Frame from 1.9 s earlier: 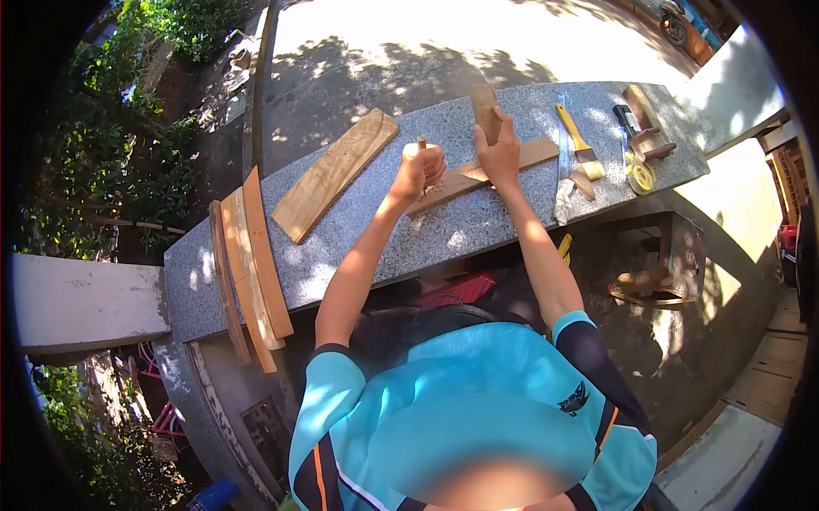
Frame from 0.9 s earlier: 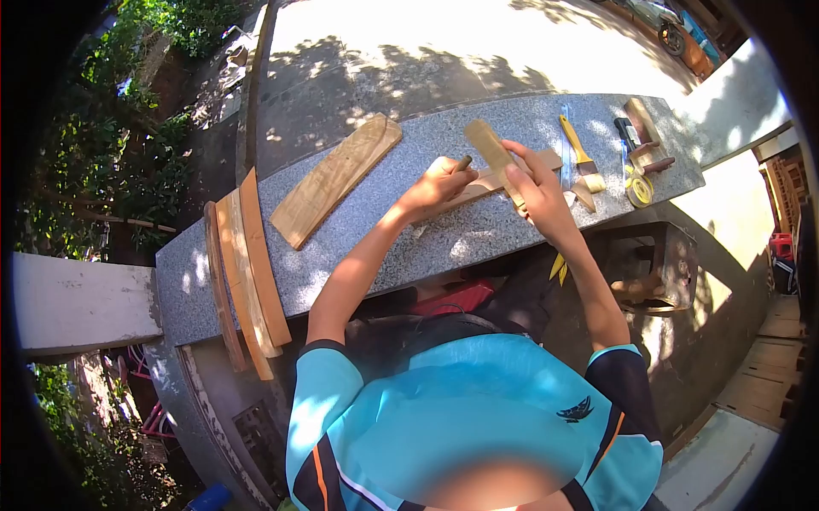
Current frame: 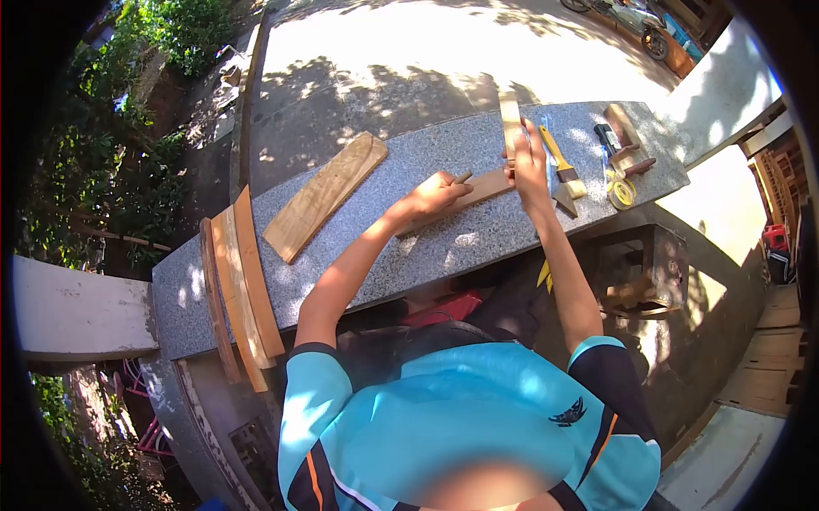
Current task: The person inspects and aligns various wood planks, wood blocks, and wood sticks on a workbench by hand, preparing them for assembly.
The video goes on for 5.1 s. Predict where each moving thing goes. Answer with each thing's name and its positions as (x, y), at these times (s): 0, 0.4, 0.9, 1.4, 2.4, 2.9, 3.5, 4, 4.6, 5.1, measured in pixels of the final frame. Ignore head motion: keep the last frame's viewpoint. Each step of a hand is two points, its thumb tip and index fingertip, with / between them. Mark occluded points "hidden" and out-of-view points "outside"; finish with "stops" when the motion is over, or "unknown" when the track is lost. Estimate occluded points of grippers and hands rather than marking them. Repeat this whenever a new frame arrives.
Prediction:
short wooden block: (512, 128) (478, 130) (471, 134) (470, 135) (469, 137) (468, 137) (466, 138) (467, 139) (413, 106) (393, 147)
wood-handled chisel: (442, 190) (445, 202) (374, 182) (384, 217) (397, 208) (373, 184) (394, 182) (384, 195) (392, 188) (389, 186)
left hand: (470, 189)/(450, 206) (480, 207)/(459, 214) (399, 186)/(392, 184) (408, 215)/(400, 210) (412, 211)/(401, 206) (370, 144)/(384, 163) (392, 151)/(399, 181) (382, 170)/(392, 196) (402, 169)/(405, 192) (404, 163)/(405, 184)
right hand: (517, 133)/(516, 122) (480, 140)/(488, 126) (473, 140)/(479, 127) (472, 142)/(479, 127) (471, 144)/(478, 129) (470, 144)/(475, 131) (470, 143)/(476, 129) (469, 144)/(476, 129) (417, 141)/(415, 101) (401, 158)/(392, 135)

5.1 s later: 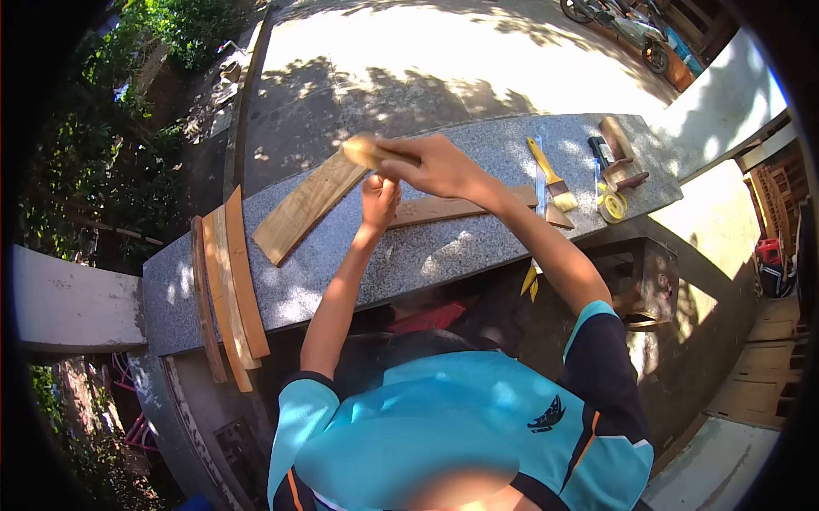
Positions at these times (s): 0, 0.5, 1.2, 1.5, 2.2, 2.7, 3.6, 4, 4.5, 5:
reddish wood plank with chisel marks: (458, 206) (458, 206) (458, 190) (441, 198) stops
short wooden block: (381, 156) (419, 146) (421, 156) (423, 155) (421, 154) (421, 156) (371, 151) (367, 147) (377, 82) (398, 158)
wood-handled chisel: (377, 193) (391, 203) (382, 254) (328, 212) (395, 189) (377, 187) (376, 192) (376, 188) (375, 194) (370, 202)
left hand: (393, 171)/(394, 192) (397, 173)/(385, 197) (405, 251)/(408, 238) (353, 203)/(336, 231) (409, 161)/(397, 184) (383, 158)/(378, 183) (380, 159)/(384, 178) (378, 159)/(384, 173) (377, 167)/(384, 184) (365, 177)/(370, 189)
right hand: (389, 167)/(382, 144) (415, 158)/(427, 135) (416, 170)/(426, 145) (416, 171)/(427, 147) (417, 169)/(427, 146) (415, 170)/(426, 147) (377, 148)/(376, 142) (367, 138)/(373, 143) (376, 82)/(377, 82) (392, 170)/(402, 147)

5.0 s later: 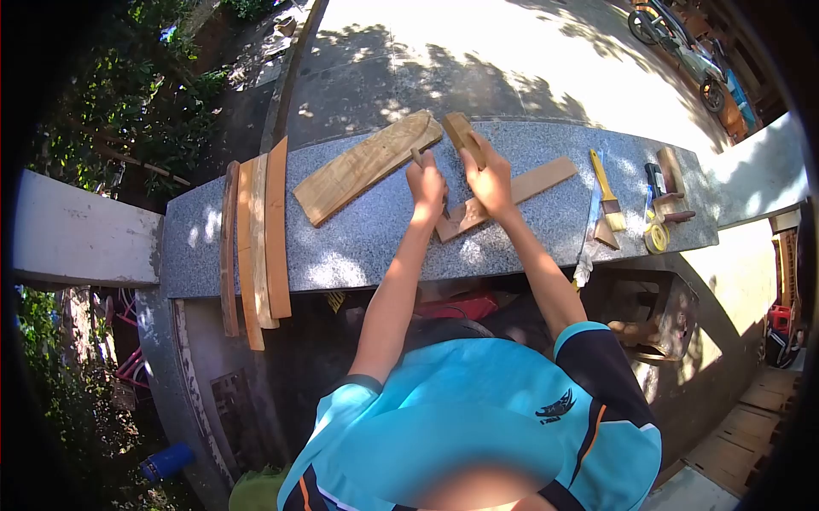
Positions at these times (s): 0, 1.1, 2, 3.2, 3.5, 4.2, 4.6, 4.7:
reddish wood plank with chisel marks: (512, 193) (515, 198) (522, 195) (515, 192) (506, 196) (494, 202) (460, 155) (459, 133)
short wooden block: (466, 141) (573, 204) (585, 214) stops
wood-handled chisel: (429, 179) (431, 225) (435, 227) (433, 216) (385, 215) (350, 222) stops
folded dark brown sandpaper: (674, 210) (674, 210) (674, 210) (677, 209) (672, 211) (535, 193) (503, 198) (492, 188)
left hand: (428, 152)/(431, 165) (445, 224)/(447, 215) (453, 220)/(446, 215) (450, 220)/(441, 210) (408, 207)/(395, 206) (463, 239)/(450, 209) (441, 149)/(420, 133) (426, 83)/(429, 85)
right hand: (460, 152)/(473, 130) (556, 211)/(578, 216) (637, 491)/(641, 487) (685, 220)/(693, 216) (675, 220)/(681, 217) (531, 182)/(535, 163) (488, 149)/(486, 126) (479, 134)/(478, 115)

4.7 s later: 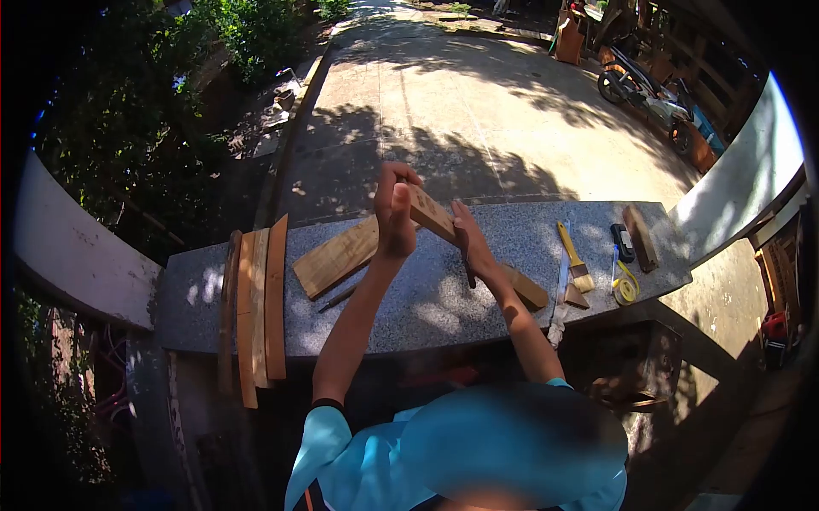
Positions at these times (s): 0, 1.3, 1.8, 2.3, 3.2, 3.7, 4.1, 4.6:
reddish wood plank with chisel marks: (438, 220) (469, 221) (448, 222) (485, 213) (488, 218) (440, 216) (466, 226) (469, 241)
folded dark brown sandpaper: (467, 266) (494, 265) (522, 237) (501, 171) (509, 209) (478, 274) (492, 187) (497, 215)
left hand: (411, 182)/(413, 182) (452, 161)/(462, 141) (409, 173)/(424, 157) (492, 137)/(478, 104) (475, 156)/(495, 151) (405, 135)/(412, 152) (462, 139)/(469, 154) (469, 159)/(469, 169)
right hand: (455, 220)/(454, 202) (501, 231)/(478, 222) (516, 204)/(488, 218) (501, 114)/(482, 100) (522, 144)/(485, 135) (476, 227)/(452, 236) (501, 106)/(461, 86) (500, 130)/(454, 114)

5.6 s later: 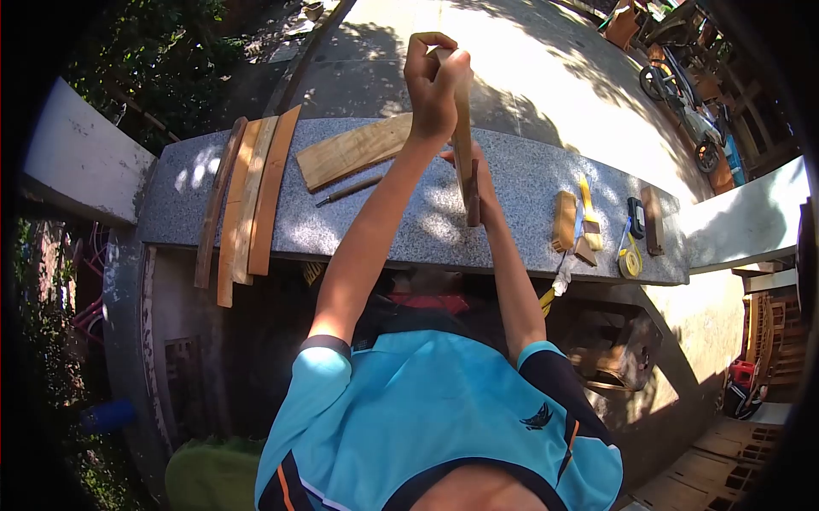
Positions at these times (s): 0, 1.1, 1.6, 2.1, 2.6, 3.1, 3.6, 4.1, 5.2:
reddish wood plank with chisel marks: (462, 141) (473, 130) (468, 128) (457, 138) (464, 145) (454, 141) (455, 150) (501, 154) (519, 144)
folded dark brown sandpaper: (473, 194) (486, 173) (481, 178) (476, 192) (477, 192) (482, 215) (488, 203) (554, 121) (564, 130)
left hand: (453, 52)/(454, 49) (464, 59)/(487, 50) (448, 60)/(464, 71) (443, 56)/(436, 81) (441, 55)/(436, 84) (416, 67)/(432, 90) (416, 97)/(436, 111) (505, 80)/(495, 98) (534, 72)/(522, 87)
right hand: (472, 138)/(446, 144) (489, 106)/(469, 103) (489, 104)/(459, 100) (480, 131)/(455, 124) (480, 136)/(455, 128) (473, 153)/(455, 146) (480, 147)/(473, 133) (582, 69)/(539, 11) (596, 76)/(557, 38)

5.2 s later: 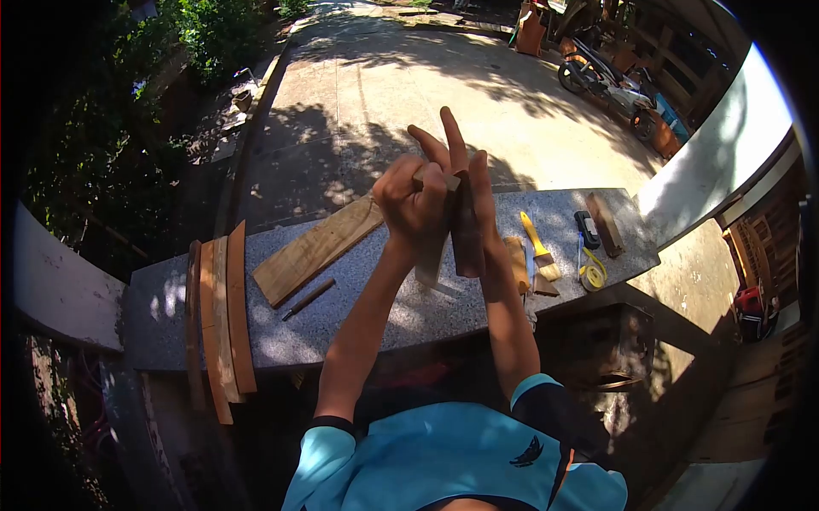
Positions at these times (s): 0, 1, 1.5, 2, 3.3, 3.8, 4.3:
reddish wood plank with chisel marks: (434, 240) (411, 290) (418, 267) (405, 271) (396, 266) (394, 270) (391, 272)
folded dark brown sandpaper: (465, 227) (576, 235) (562, 228) stops
yellow-handled paintbrush: (540, 249) (540, 249) (540, 248) (467, 230) (471, 220) (439, 236) (375, 284)
left hand: (430, 164)/(425, 179) (335, 309)/(344, 310) (359, 292)/(356, 287) (370, 294)/(358, 290) (354, 288)/(347, 286) (356, 293)/(346, 287) (358, 296)/(350, 287)
right hand: (488, 149)/(446, 115) (584, 203)/(585, 209) (542, 256)/(544, 242) (467, 233)/(465, 223) (473, 222)/(473, 219) (439, 235)/(440, 233) (389, 267)/(381, 260)

